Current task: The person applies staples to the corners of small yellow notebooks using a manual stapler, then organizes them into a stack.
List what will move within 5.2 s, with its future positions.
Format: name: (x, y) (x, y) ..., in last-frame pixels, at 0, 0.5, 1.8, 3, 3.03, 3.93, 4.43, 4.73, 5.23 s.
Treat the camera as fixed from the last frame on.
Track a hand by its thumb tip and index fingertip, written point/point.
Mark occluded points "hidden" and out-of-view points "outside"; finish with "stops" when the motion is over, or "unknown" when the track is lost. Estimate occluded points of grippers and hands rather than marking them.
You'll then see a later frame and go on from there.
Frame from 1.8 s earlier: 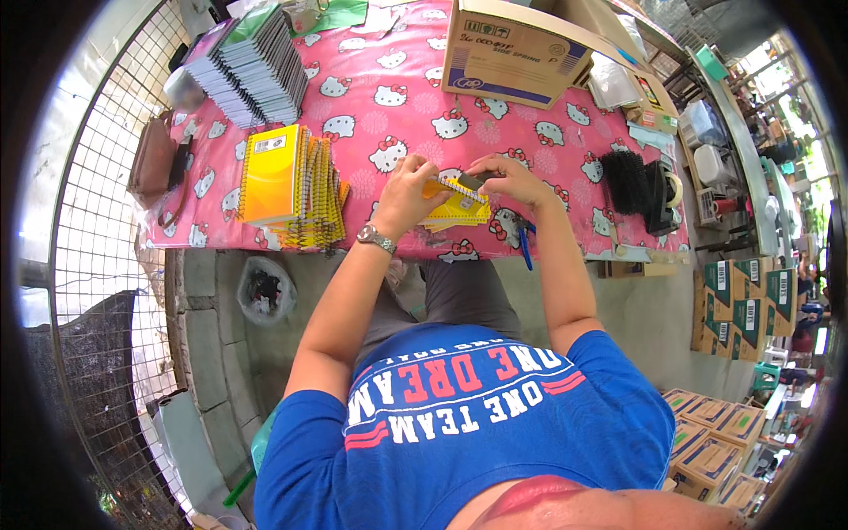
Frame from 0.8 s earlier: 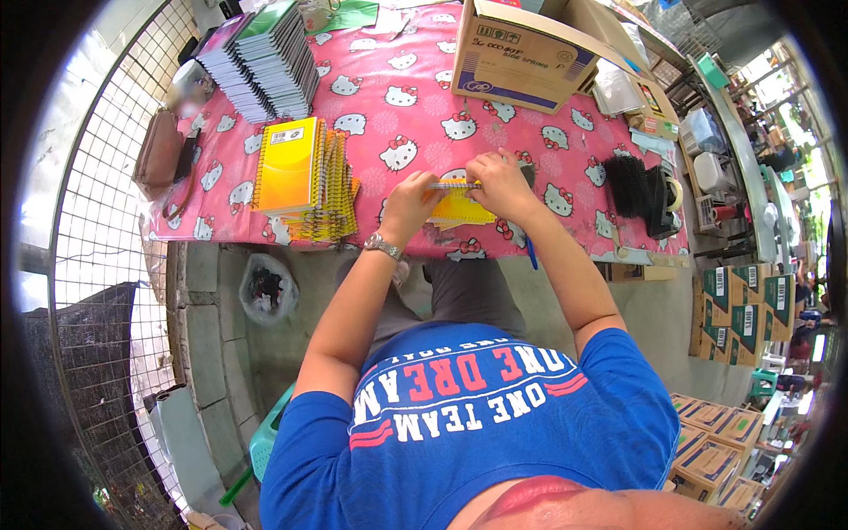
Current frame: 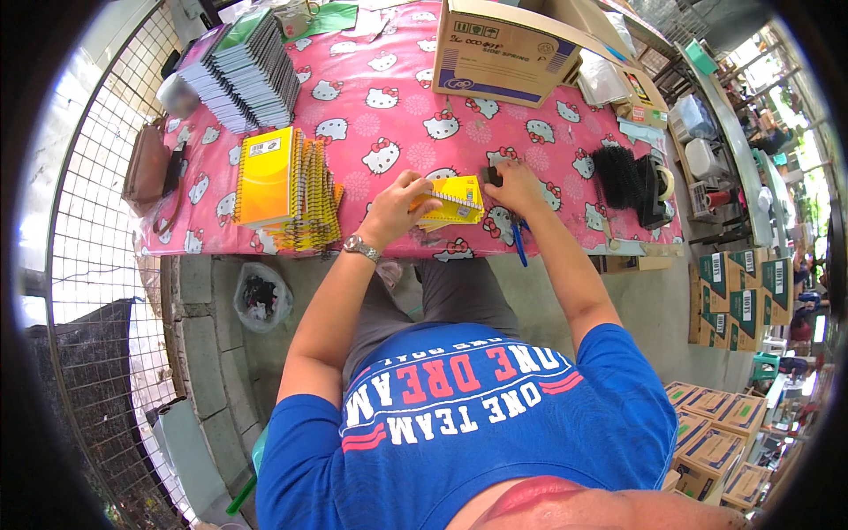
small yellow spiral notebook: (452, 200) (451, 200) (459, 193) (454, 187) (455, 187) (387, 134) stops
dark green pad: (494, 175) (454, 183) (522, 162) stops
blue-handled pliers: (518, 236) (518, 236) (469, 219) (440, 215) (440, 215) (508, 196) (518, 191) stops
left hand: (430, 202)/(426, 188) (436, 201)/(431, 185) (439, 184)/(427, 177) (425, 192)/(423, 183) (425, 192)/(424, 183) (414, 187)/(396, 171) (315, 288)/(319, 283) (208, 260)/(213, 254) (218, 129)/(214, 124)
right hand: (490, 179)/(501, 167) (468, 183)/(458, 185) (466, 229)/(473, 206) (443, 225)/(450, 196) (443, 224)/(450, 195) (502, 198)/(514, 184) (401, 163)/(414, 142) (405, 194)/(408, 166) (413, 226)/(411, 199)

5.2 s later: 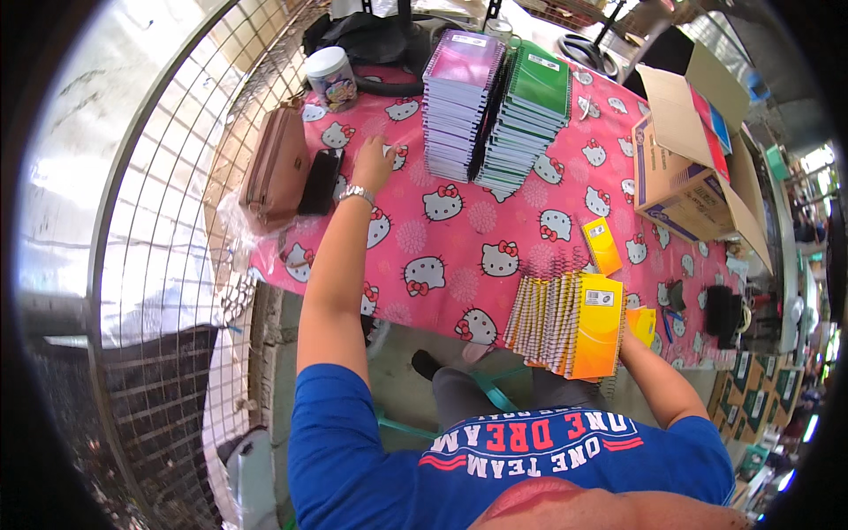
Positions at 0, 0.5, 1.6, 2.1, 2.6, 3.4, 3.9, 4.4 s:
small yellow spiral notebook: (602, 246) (602, 246) (602, 246) (602, 246) (602, 246) (643, 319) (632, 324) (641, 331)
left hand: (393, 148)/(385, 138) (419, 108)/(403, 87) (412, 138)/(408, 129) (384, 309)/(375, 298) (491, 429)/(471, 423) (591, 390)/(582, 377) (615, 331)/(615, 302) (620, 337)/(624, 309)
right hand: (581, 325)/(584, 298) (587, 334)/(591, 307) (586, 328)/(593, 302) (566, 325)/(580, 283) (591, 236)/(600, 221) (644, 312)/(653, 289) (646, 309)/(624, 301) (645, 315)/(636, 300)

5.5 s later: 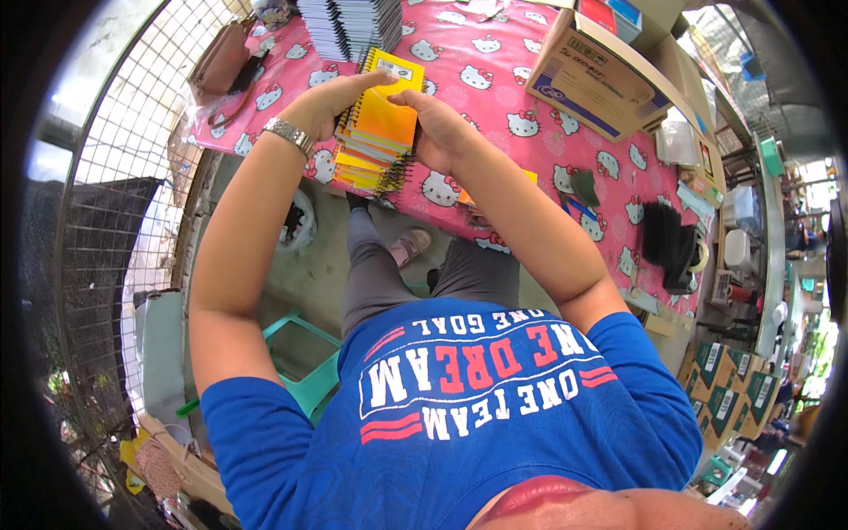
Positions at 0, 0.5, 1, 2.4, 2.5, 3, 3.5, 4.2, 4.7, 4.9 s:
stack of yellow spiral notebooks: (383, 103) (547, 146) (546, 184) (478, 95) (480, 95) (481, 98) (488, 93) (494, 84) stops
stack of yellow spiral notebooks: (364, 168) (364, 168) (364, 168) (364, 168) (364, 168) (364, 168) (364, 168) (378, 131) (389, 118) (420, 100)
left hand: (397, 77)/(391, 98) (535, 175)/(530, 125) (528, 210)/(519, 146) (371, 96)/(362, 80) (342, 114)/(340, 103) (443, 125)/(473, 135) (470, 97)/(463, 102) (382, 106)/(357, 127) (387, 100)/(381, 120) (410, 88)/(394, 98)
right hand: (392, 95)/(377, 99) (536, 189)/(572, 121) (525, 223)/(566, 165) (477, 98)/(477, 106) (478, 96)/(479, 104) (513, 92)/(516, 106) (521, 103)/(520, 115) (395, 125)/(378, 134) (400, 105)/(378, 117) (419, 91)/(395, 99)

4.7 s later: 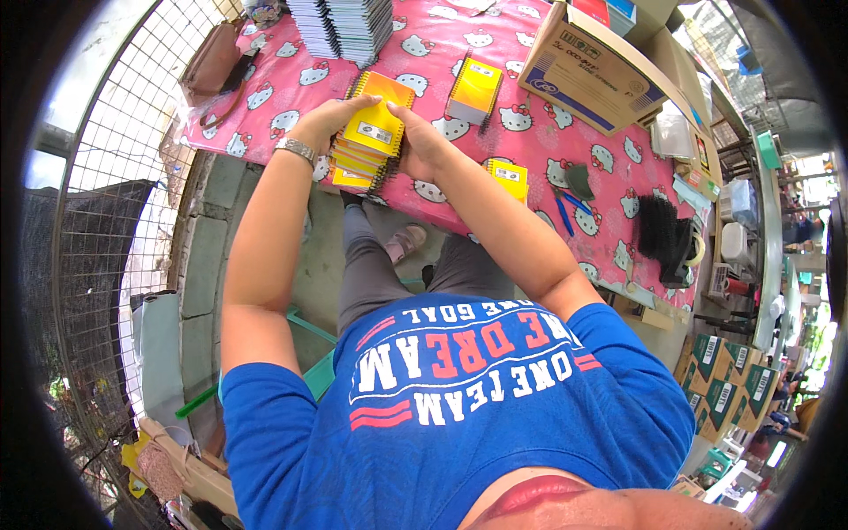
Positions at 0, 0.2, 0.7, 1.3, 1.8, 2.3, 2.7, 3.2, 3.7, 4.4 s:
stack of yellow spiral notebooks: (375, 117) (395, 98) (553, 159) (539, 179) (522, 114) (477, 66) (470, 85) (513, 107) (495, 62) (491, 59)
left hand: (378, 97)/(372, 117) (401, 84)/(385, 95) (544, 199)/(526, 130) (525, 214)/(511, 152) (521, 114)/(511, 108) (456, 67)/(477, 75) (438, 88)/(470, 91) (379, 97)/(443, 99) (475, 74)/(479, 88) (480, 59)/(477, 72)
right hand: (391, 102)/(370, 114) (409, 88)/(386, 96) (536, 201)/(565, 146) (519, 224)/(541, 180) (521, 127)/(533, 109) (563, 102)/(516, 94) (566, 171)/(510, 132) (559, 136)/(540, 122) (517, 58)/(512, 67) (522, 60)/(518, 67)

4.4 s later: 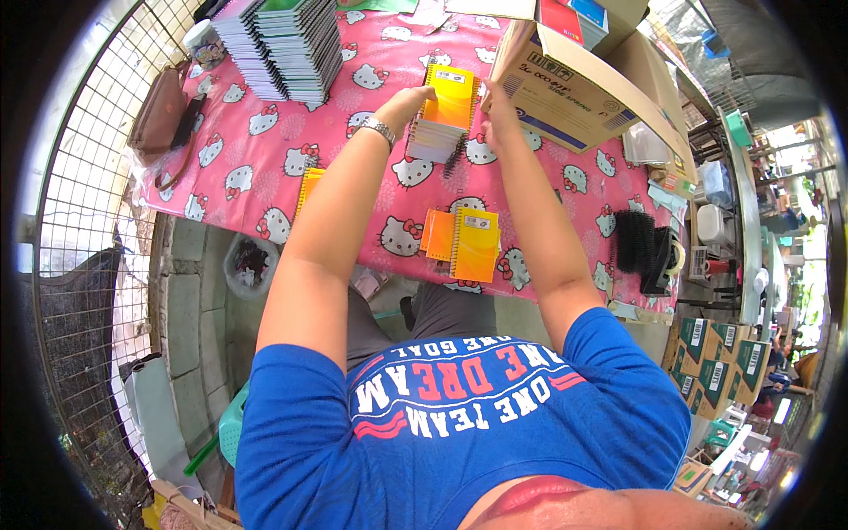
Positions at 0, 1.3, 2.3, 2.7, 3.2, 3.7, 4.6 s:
stack of yellow spiral notebooks: (447, 102) (454, 135) stops
stack of yellow spiral notebooks: (310, 187) (339, 226) (511, 239) (499, 235) (507, 143) (449, 65) (448, 71)
left hand: (434, 89)/(432, 101) (327, 208)/(327, 214) (502, 274)/(480, 192) (493, 269)/(477, 203) (470, 186)/(461, 166) (441, 49)/(442, 59) (450, 57)/(438, 68)
right hand: (479, 82)/(476, 88) (353, 225)/(350, 217) (497, 274)/(527, 205) (504, 264)/(516, 191) (520, 156)/(542, 123) (528, 70)/(487, 74) (490, 130)/(493, 130)

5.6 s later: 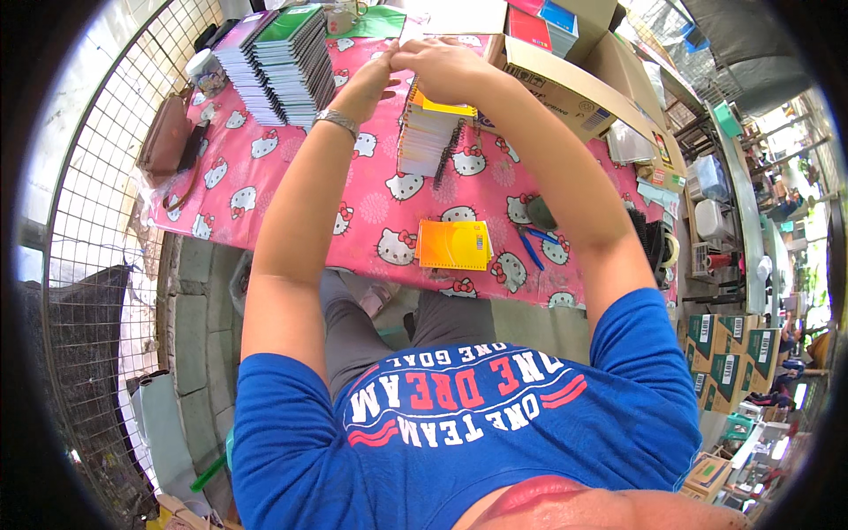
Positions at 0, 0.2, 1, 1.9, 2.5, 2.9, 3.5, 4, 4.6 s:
small yellow spiral notebook: (444, 95) (435, 86) stops
dark green pad: (539, 211) (539, 211) (539, 211) (539, 211) (539, 211) (539, 211) (534, 203) (489, 242) (488, 233)
left hand: (396, 46)/(407, 55) (435, 65)/(428, 53) (465, 173)/(467, 153) (457, 242)/(459, 228) (466, 243)/(464, 234) (471, 249)/(474, 238) (464, 253)/(459, 238) (468, 260)/(464, 239) (466, 252)/(464, 229)
right hand: (424, 79)/(411, 67) (568, 124)/(564, 109) (615, 230)/(619, 218) (490, 246)/(489, 233) (488, 247)/(481, 236) (491, 236)/(487, 222) (534, 205)/(547, 192) (505, 261)/(483, 240) (501, 249)/(480, 230)

